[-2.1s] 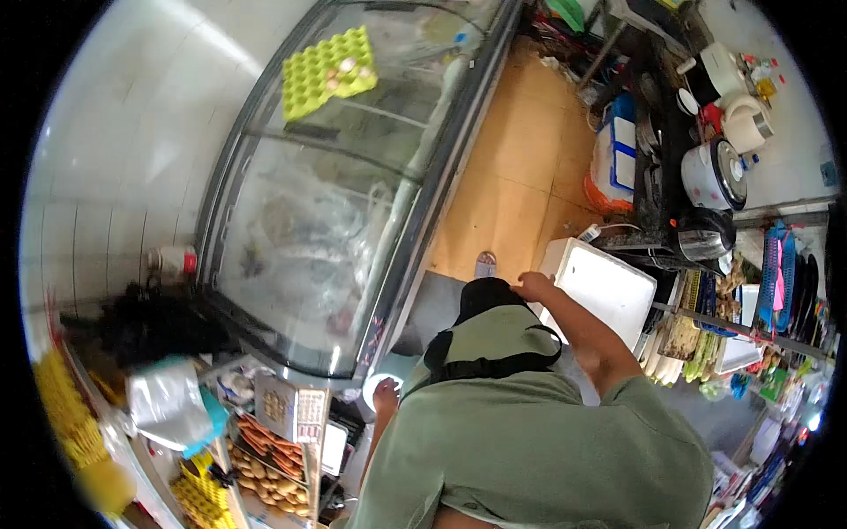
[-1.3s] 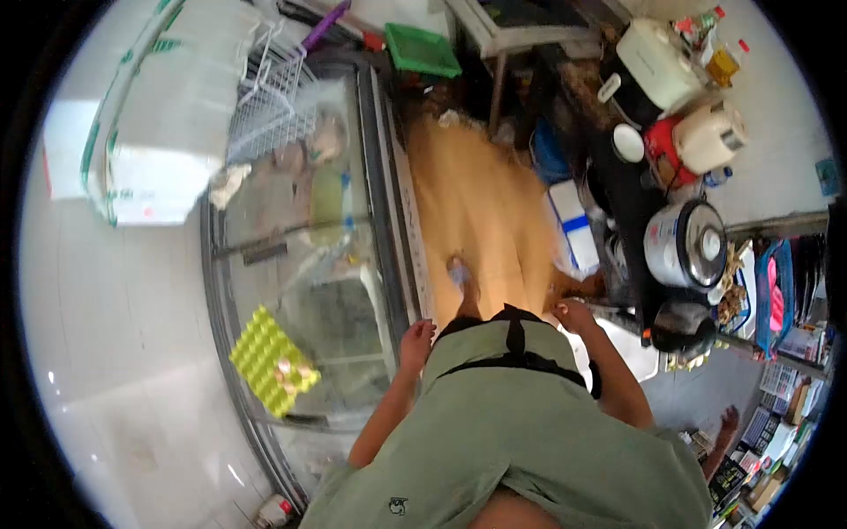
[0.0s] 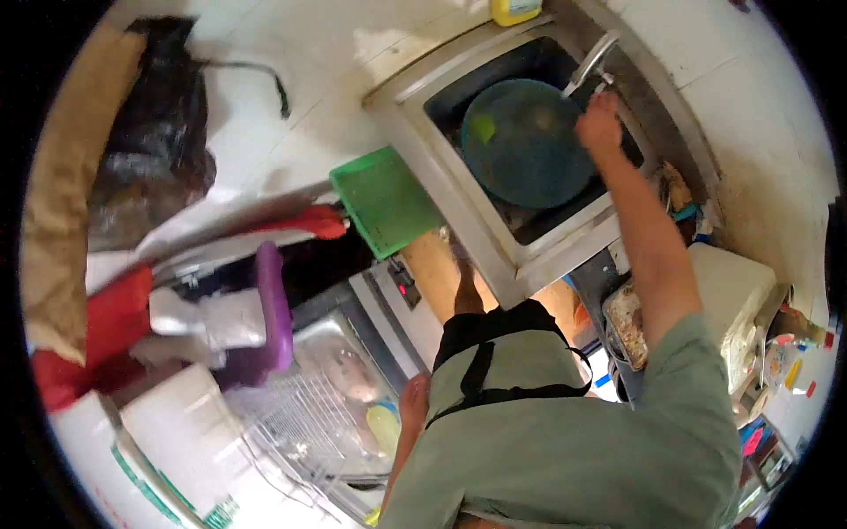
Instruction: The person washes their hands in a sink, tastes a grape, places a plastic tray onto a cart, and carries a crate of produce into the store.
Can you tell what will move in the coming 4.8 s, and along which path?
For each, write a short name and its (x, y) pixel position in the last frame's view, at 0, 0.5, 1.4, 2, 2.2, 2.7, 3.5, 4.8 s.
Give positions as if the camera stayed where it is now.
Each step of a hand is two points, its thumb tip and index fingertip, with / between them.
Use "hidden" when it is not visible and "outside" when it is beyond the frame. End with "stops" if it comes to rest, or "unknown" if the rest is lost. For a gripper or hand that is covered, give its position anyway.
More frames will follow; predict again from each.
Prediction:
left hand: (422, 382)/(424, 377) (437, 211)/(441, 201) (589, 114)/(585, 117) (561, 69)/(568, 74) (551, 70)/(566, 84) (565, 83)/(568, 96) (541, 78)/(551, 96) (588, 85)/(592, 94)
right hand: (584, 117)/(597, 91) (559, 68)/(549, 86) (557, 79)/(561, 82) (523, 72)/(526, 76) (496, 91)/(498, 96) (554, 84)/(557, 86) (551, 96)/(542, 92) (613, 87)/(610, 97)

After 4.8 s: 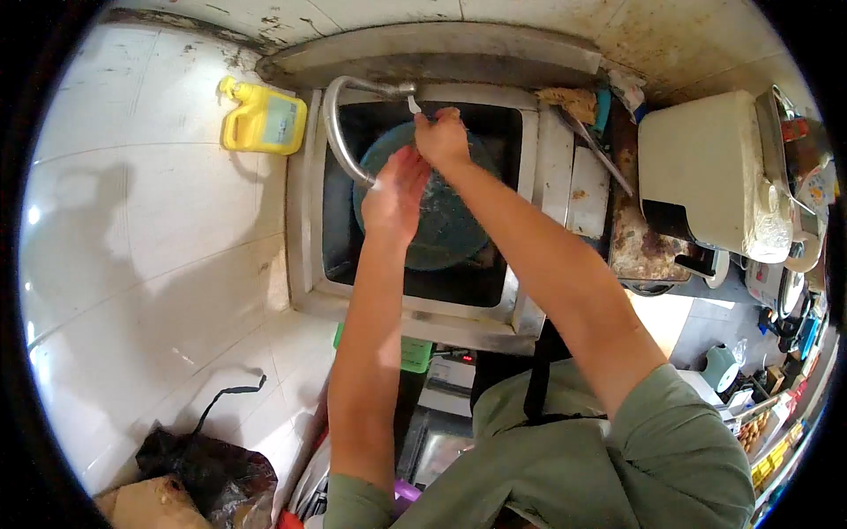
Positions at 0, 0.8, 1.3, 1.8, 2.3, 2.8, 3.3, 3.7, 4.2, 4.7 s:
metal faucet handle: (413, 103) (419, 124) hidden hidden hidden hidden hidden hidden hidden hidden
left hand: (396, 157)/(411, 151) (400, 255)/(419, 224) (482, 321)/(482, 296) (632, 374)/(617, 372) (700, 366)/(690, 361) (747, 369)/(741, 368) (752, 334)/(746, 330) (758, 333)/(753, 330) (792, 298)/(787, 298) (791, 292)/(788, 289)
right hand: (421, 109)/(431, 115) (430, 244)/(415, 207) (549, 356)/(555, 325) (660, 424)/(651, 424) (674, 444)/(668, 443) (686, 443)/(684, 443) (724, 412)/(720, 412) (773, 365)/(769, 364) (793, 335)/(790, 335) (794, 321)/(791, 321)

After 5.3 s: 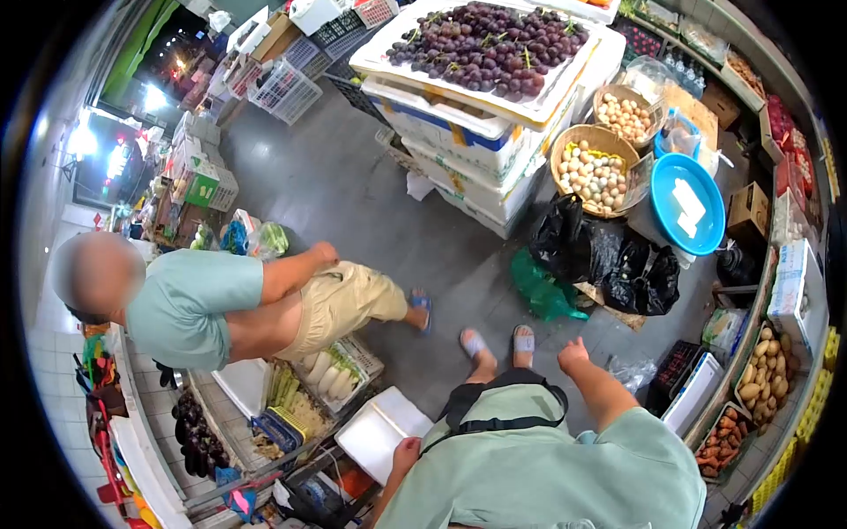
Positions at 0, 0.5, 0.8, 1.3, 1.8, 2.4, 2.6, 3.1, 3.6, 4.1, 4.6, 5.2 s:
dark purple grape: hidden hidden hidden hidden hidden (486, 66) (487, 64) (478, 55) (442, 58) (308, 179) (219, 265) (179, 315)
left hand: (419, 439)/(418, 439) (406, 375)/(407, 381) (399, 344)/(400, 348) (394, 326)/(392, 328) (389, 53)/(386, 51) (407, 41)/(404, 40) (402, 26)/(401, 31) (389, 26)/(389, 30) (369, 289)/(369, 289) (394, 378)/(396, 380) (400, 399)/(406, 402) (354, 388)/(361, 390)
right hand: (560, 361)/(565, 356) (531, 300)/(539, 300) (534, 285)/(544, 292) (480, 100)/(485, 93) (482, 74)/(488, 67) (488, 71)/(492, 63) (488, 69)/(493, 61) (487, 51)/(477, 54) (464, 48)/(439, 50) (314, 154)/(302, 174) (226, 299)/(236, 303) (175, 298)/(176, 322)

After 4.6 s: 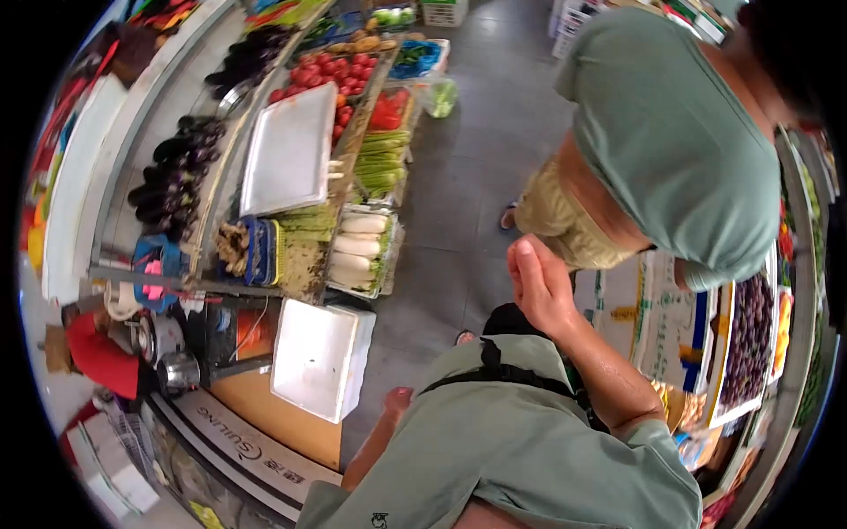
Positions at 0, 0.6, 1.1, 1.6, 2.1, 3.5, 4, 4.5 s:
dark purple grape: (582, 226) (360, 87) (384, 23) outside (516, 32) hidden outside outside
left hand: (410, 388)/(408, 391) (387, 337)/(389, 343) (372, 243)/(377, 249) (376, 143)/(374, 152) (406, 79)/(402, 88) outside outside outside
right hand: (519, 249)/(514, 265) (381, 62)/(341, 85) (390, 18)/(382, 23) outside (512, 31)/(516, 33) outside outside outside

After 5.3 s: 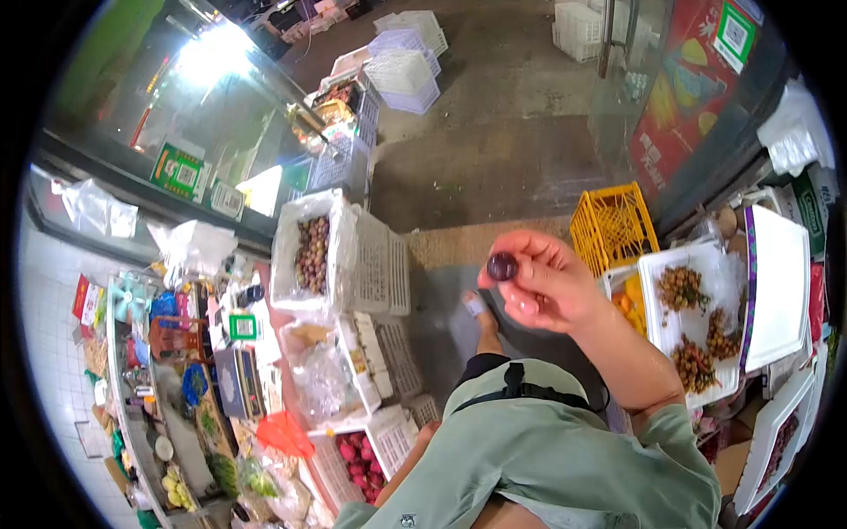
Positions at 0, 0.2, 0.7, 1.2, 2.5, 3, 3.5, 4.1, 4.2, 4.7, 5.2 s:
dark purple grape: (502, 266) (432, 192) hidden hidden hidden hidden hidden hidden hidden hidden hidden
left hand: (444, 423)/(439, 422) (429, 376)/(426, 377) (406, 236)/(404, 240) (422, 231)/(419, 236) (429, 87)/(429, 92) (457, 66)/(458, 71) (459, 30)/(462, 29) (459, 28)/(455, 32) (465, 31)/(463, 34) outside/(440, 1) (425, 4)/(422, 8)
right hand: (524, 262)/(495, 242) (457, 186)/(434, 172) outside outside (514, 1)/(513, 4) (541, 37)/(543, 38) (543, 42)/(542, 44) (527, 9)/(528, 10) outside outside outside

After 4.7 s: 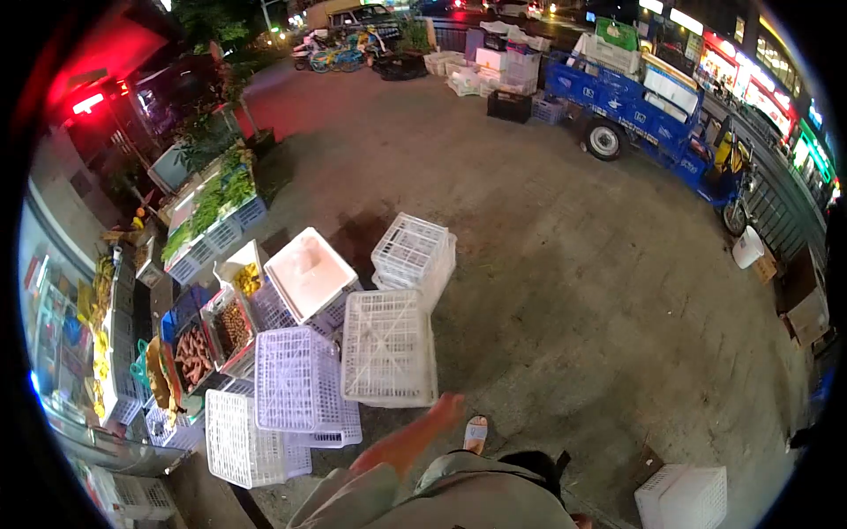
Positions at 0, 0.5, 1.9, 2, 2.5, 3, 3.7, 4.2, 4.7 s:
left hand: (463, 410)/(461, 404) (450, 346)/(438, 344) (439, 221)/(442, 230) (446, 211)/(448, 221) (415, 207)/(419, 215) (345, 229)/(351, 234) (349, 286)/(362, 289) (340, 292)/(350, 291) (336, 289)/(344, 292)
right hand: (578, 510)/(574, 511) (603, 388)/(599, 398) (470, 122)/(470, 124) (456, 116)/(456, 118) (388, 134)/(386, 137) (342, 143)/(342, 143) (303, 231)/(305, 231) (298, 235)/(309, 237) (294, 234)/(303, 236)

